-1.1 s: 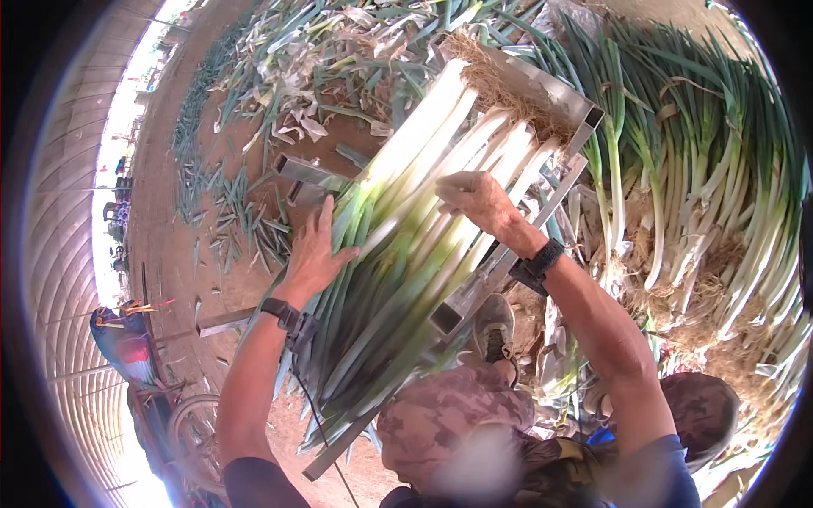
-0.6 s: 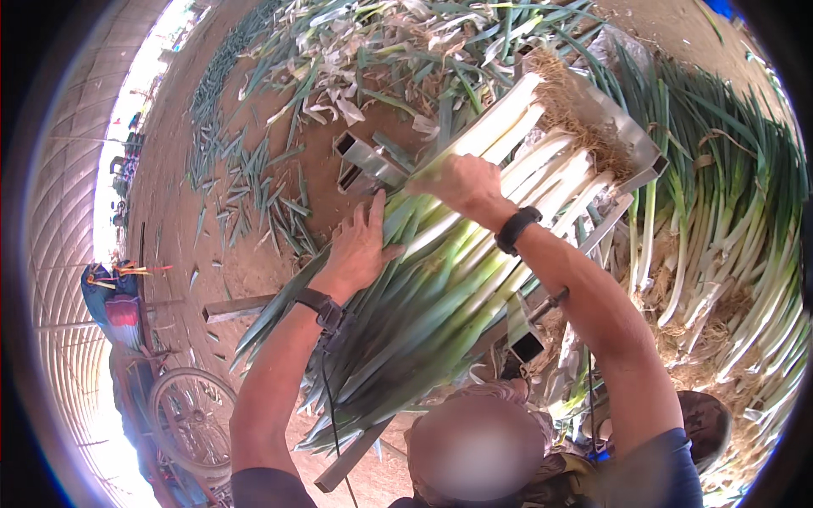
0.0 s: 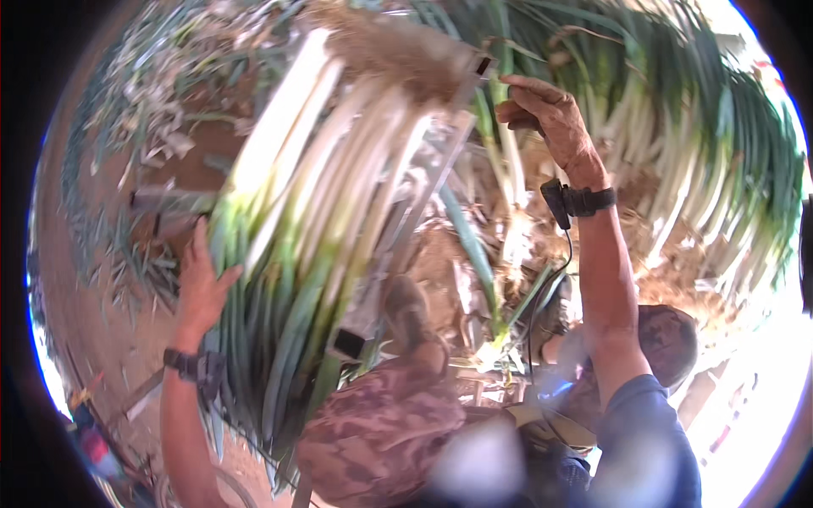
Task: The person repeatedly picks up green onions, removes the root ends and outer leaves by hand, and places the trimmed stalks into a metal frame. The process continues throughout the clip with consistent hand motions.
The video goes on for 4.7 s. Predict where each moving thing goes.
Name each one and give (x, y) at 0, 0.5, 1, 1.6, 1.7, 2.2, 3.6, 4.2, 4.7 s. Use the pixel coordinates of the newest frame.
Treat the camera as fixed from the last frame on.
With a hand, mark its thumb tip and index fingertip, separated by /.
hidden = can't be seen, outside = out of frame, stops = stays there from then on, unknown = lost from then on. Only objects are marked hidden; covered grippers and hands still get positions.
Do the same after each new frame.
small bunch of green onions: (503, 127) (495, 109) (537, 127) (505, 153) (497, 162) (503, 147) (688, 402) (679, 367) (634, 375)
left hand: (232, 269)/(199, 218) (224, 270)/(192, 219) (223, 267)/(193, 217) (222, 267)/(193, 217) (223, 268)/(193, 217) (218, 288)/(185, 224) (676, 423)/(697, 405) (663, 444)/(688, 397) (652, 441)/(669, 402)
right hand: (512, 95)/(499, 90) (500, 178)/(514, 157) (551, 182)/(560, 170) (508, 226)/(519, 217) (495, 229)/(517, 215) (502, 223)/(503, 221) (718, 431)/(725, 428) (681, 446)/(735, 351) (647, 429)/(669, 401)

